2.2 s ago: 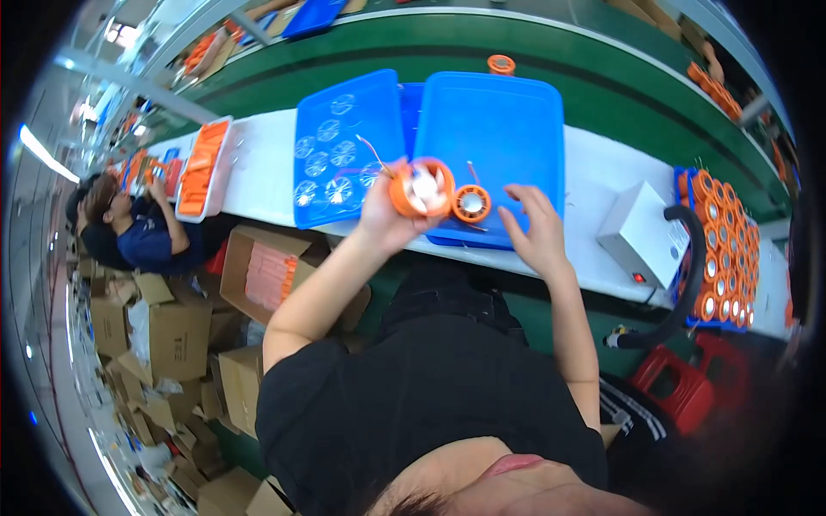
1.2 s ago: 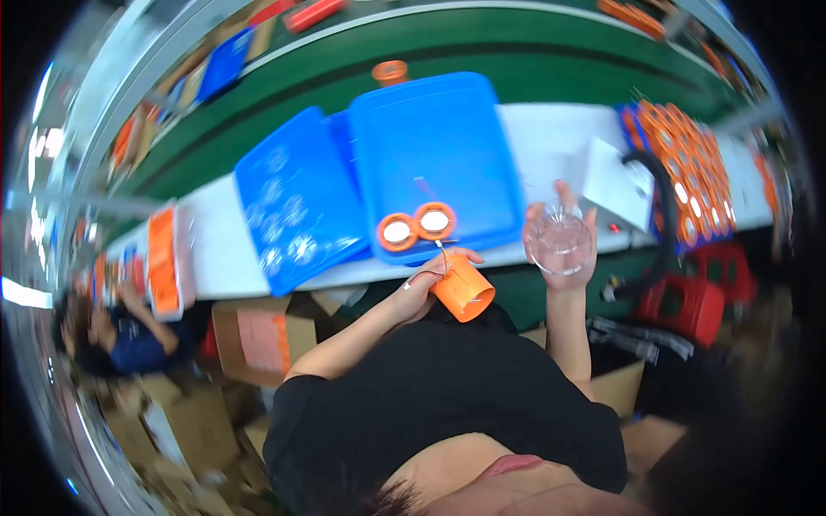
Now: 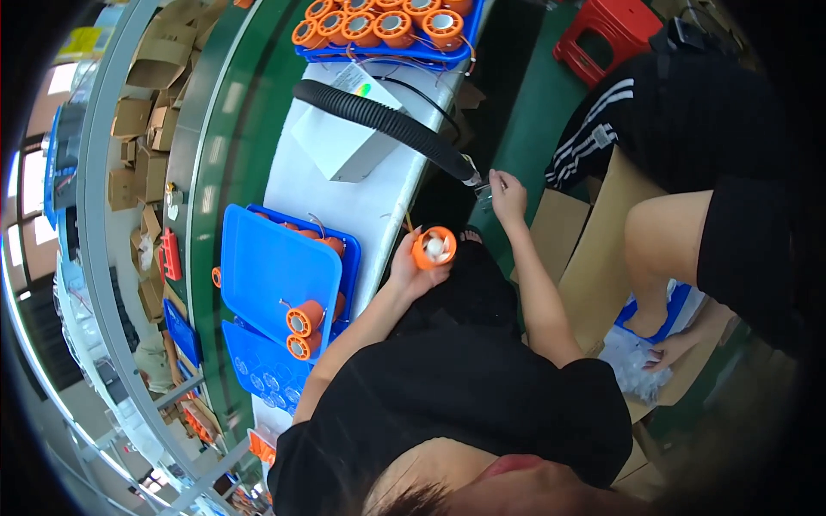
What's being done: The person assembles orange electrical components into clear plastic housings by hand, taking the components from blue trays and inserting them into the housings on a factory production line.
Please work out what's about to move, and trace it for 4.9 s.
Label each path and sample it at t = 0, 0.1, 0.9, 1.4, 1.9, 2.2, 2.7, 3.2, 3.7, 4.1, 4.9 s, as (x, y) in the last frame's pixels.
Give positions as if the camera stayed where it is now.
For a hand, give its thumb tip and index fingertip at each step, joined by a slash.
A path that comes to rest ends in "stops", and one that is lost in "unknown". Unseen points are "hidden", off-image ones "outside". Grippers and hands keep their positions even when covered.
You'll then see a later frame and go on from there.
orange fan unit with wires: (435, 248) (449, 233) (486, 205) (469, 235) (447, 257) (441, 267) (439, 281) (443, 281) (440, 284) (437, 285) (433, 303)
clear plastic housing: (488, 193) (503, 193) (551, 253) (506, 272) (456, 282) (453, 295) (454, 309) (426, 309) (420, 306) (415, 304) (411, 318)
left hand: (416, 229)/(442, 238) (439, 215)/(463, 225) (499, 188)/(489, 184) (449, 213)/(459, 224) (426, 282)/(409, 261) (415, 306)/(398, 282) (404, 325)/(390, 302) (361, 316)/(392, 290) (349, 334)/(377, 294) (348, 344)/(370, 292) (314, 349)/(347, 267)
right hand: (493, 173)/(492, 176) (510, 175)/(513, 168) (578, 241)/(564, 231) (507, 289)/(532, 255) (449, 306)/(463, 280) (453, 300)/(456, 275) (448, 310)/(440, 283) (430, 333)/(415, 292) (419, 336)/(405, 296) (410, 339)/(396, 296) (389, 365)/(352, 305)

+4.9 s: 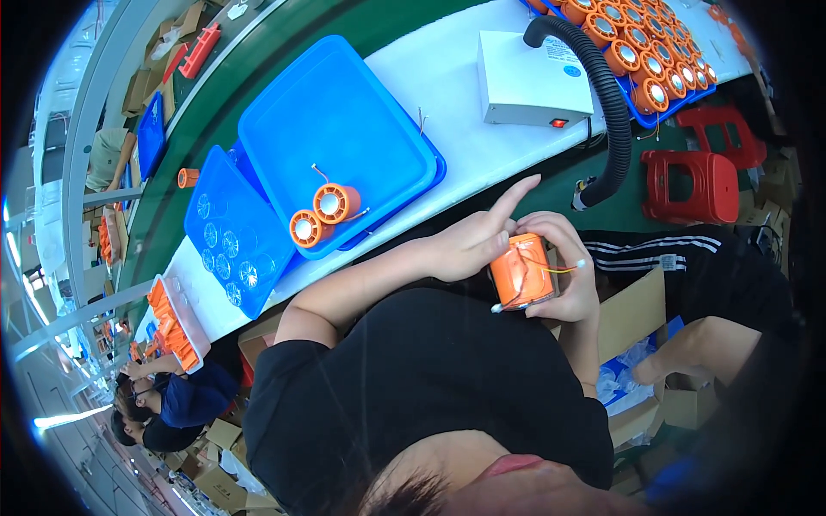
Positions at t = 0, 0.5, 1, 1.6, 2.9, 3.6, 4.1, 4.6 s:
orange fan unit with wires: (521, 271) (518, 261) (429, 218) (242, 83) (194, 159) stops
orange fan unit with wires: (336, 203) (336, 203) (336, 203) (336, 203) (342, 207) (217, 300) (212, 271) (347, 177)
clear plastic housing: (521, 273) (518, 263) (430, 221) (243, 84) (194, 159) stops
clear plastic housing: (230, 244) (230, 244) (230, 244) (230, 244) (230, 244) (230, 244) (224, 216) (427, 158)
left hand: (507, 249)/(535, 188) (504, 287)/(526, 219) (408, 244)/(433, 161) (246, 85)/(225, 79) (280, 246)/(264, 198) (191, 325)/(192, 301) (176, 285)/(184, 266) (288, 151)/(351, 138)
right hand: (518, 312)/(529, 228) (503, 300)/(543, 223) (424, 273)/(432, 168) (440, 153)/(456, 121) (284, 183)/(280, 206) (221, 257)/(199, 248) (194, 222)/(192, 212) (437, 132)/(410, 137)

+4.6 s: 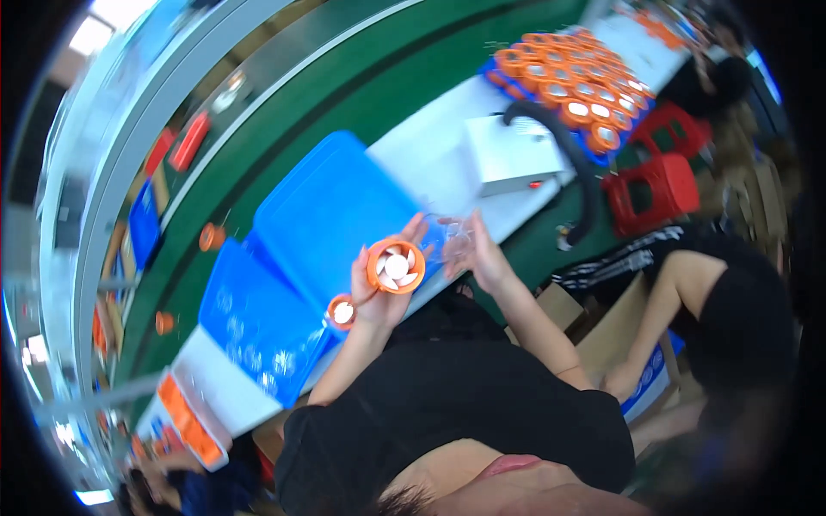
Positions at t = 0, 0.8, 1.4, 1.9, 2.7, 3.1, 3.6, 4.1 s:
orange fan unit with wires: (395, 266) (518, 258) (521, 259) (538, 252) (550, 258) (531, 269) (543, 266) (533, 267)
clear plastic housing: (448, 240) (561, 245) (546, 254) (568, 315) (581, 314) (586, 325) (597, 301) (569, 280)
left hand: (359, 248)/(411, 233) (513, 232)/(535, 246) (529, 236)/(543, 250) (541, 235)/(549, 250) (563, 246)/(558, 244) (535, 250)/(540, 264) (558, 266)/(549, 250) (545, 277)/(536, 244)
right hand: (464, 219)/(437, 225) (579, 244)/(562, 241) (575, 246)/(561, 245) (601, 307)/(586, 297) (609, 316)/(601, 302) (613, 324)/(604, 309) (610, 309)/(623, 287) (576, 291)/(585, 261)

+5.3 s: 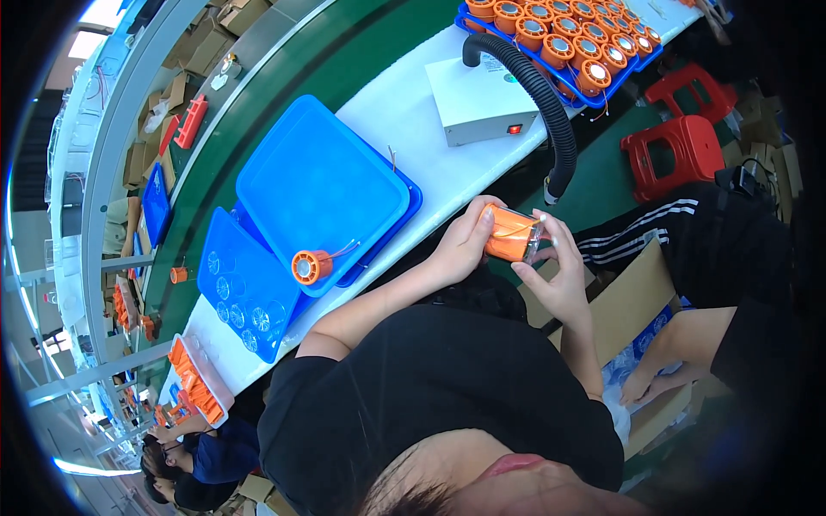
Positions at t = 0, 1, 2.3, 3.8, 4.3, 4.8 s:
orange fan unit with wires: (510, 235) (506, 230) (460, 254) (206, 209) stops
orange fan unit with wires: (311, 266) (311, 266) (311, 266) (312, 247) (279, 319) (246, 361)
clear plastic housing: (520, 239) (510, 232) (460, 256) (207, 210) stops
left hand: (490, 210)/(501, 206) (461, 209)/(491, 185) (426, 293)/(424, 208) (271, 289)/(268, 281) (243, 353)/(260, 335) (213, 382)/(218, 358)
right hand: (514, 265)/(536, 212) (497, 262)/(518, 203) (427, 287)/(428, 209) (287, 276)/(280, 243) (223, 357)/(208, 326) (242, 338)/(234, 312)

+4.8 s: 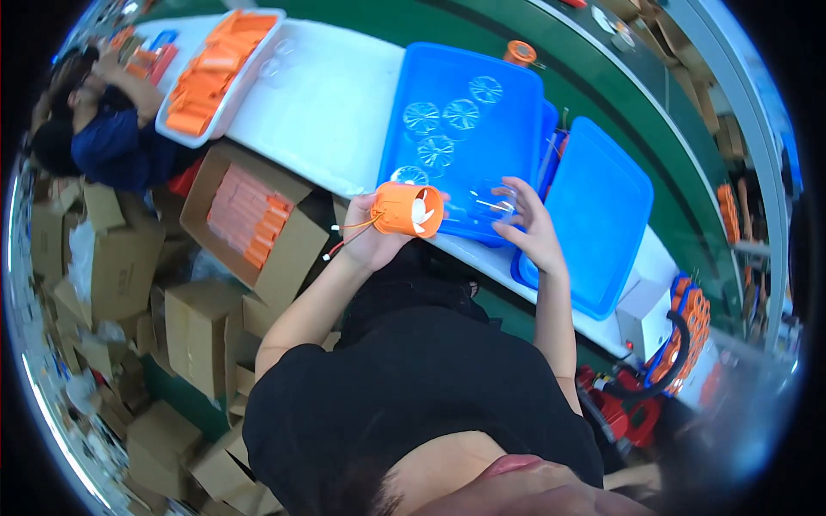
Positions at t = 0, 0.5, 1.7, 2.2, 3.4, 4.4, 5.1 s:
orange fan unit with wires: (408, 210) (561, 260) (592, 362) (577, 362) (592, 359) (596, 345) (609, 339)
clear plastic housing: (494, 209) (586, 342) (584, 383) (552, 416) (602, 403) (592, 371) (613, 365)
left hand: (374, 188)/(431, 185) (570, 232)/(592, 266) (607, 354)/(602, 373) (594, 360)/(584, 366) (607, 368)/(603, 354) (611, 350)/(618, 335) (614, 363)/(631, 330)
right hand: (489, 224)/(500, 185) (614, 355)/(620, 332) (598, 393)/(594, 387) (559, 427)/(565, 418) (597, 408)/(621, 415) (608, 381)/(616, 365) (620, 382)/(636, 371)

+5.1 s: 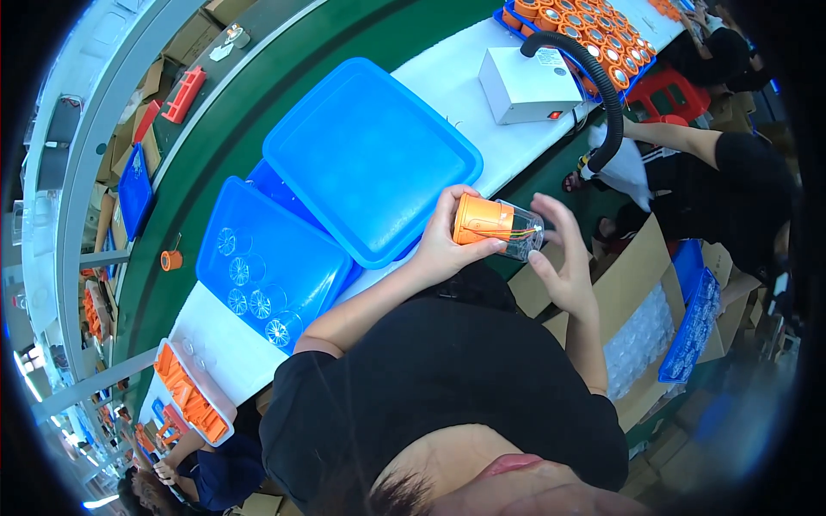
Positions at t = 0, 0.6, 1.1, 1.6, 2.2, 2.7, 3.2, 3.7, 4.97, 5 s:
orange fan unit with wires: (484, 222) (491, 232) (493, 243) (502, 251) (508, 271) (489, 247) (462, 226) (463, 226) (483, 238) (480, 234)
clear plastic housing: (519, 232) (522, 237) (529, 245) (512, 252) (513, 274) (493, 251) (465, 230) (467, 229) (484, 241) (481, 237)
left hand: (502, 246)/(477, 195) (506, 256)/(481, 204) (503, 260)/(485, 209) (468, 246)/(493, 212) (488, 233)/(507, 204) (458, 225)/(484, 187) (432, 214)/(452, 179) (459, 240)/(456, 176) (476, 281)/(469, 199) (475, 281)/(467, 198)
right hand: (530, 250)/(540, 206) (529, 253)/(534, 242) (527, 278)/(542, 217) (511, 283)/(523, 225) (504, 314)/(508, 229) (476, 294)/(495, 209) (464, 268)/(475, 210) (467, 270)/(477, 198) (456, 289)/(476, 189) (455, 287)/(472, 188)

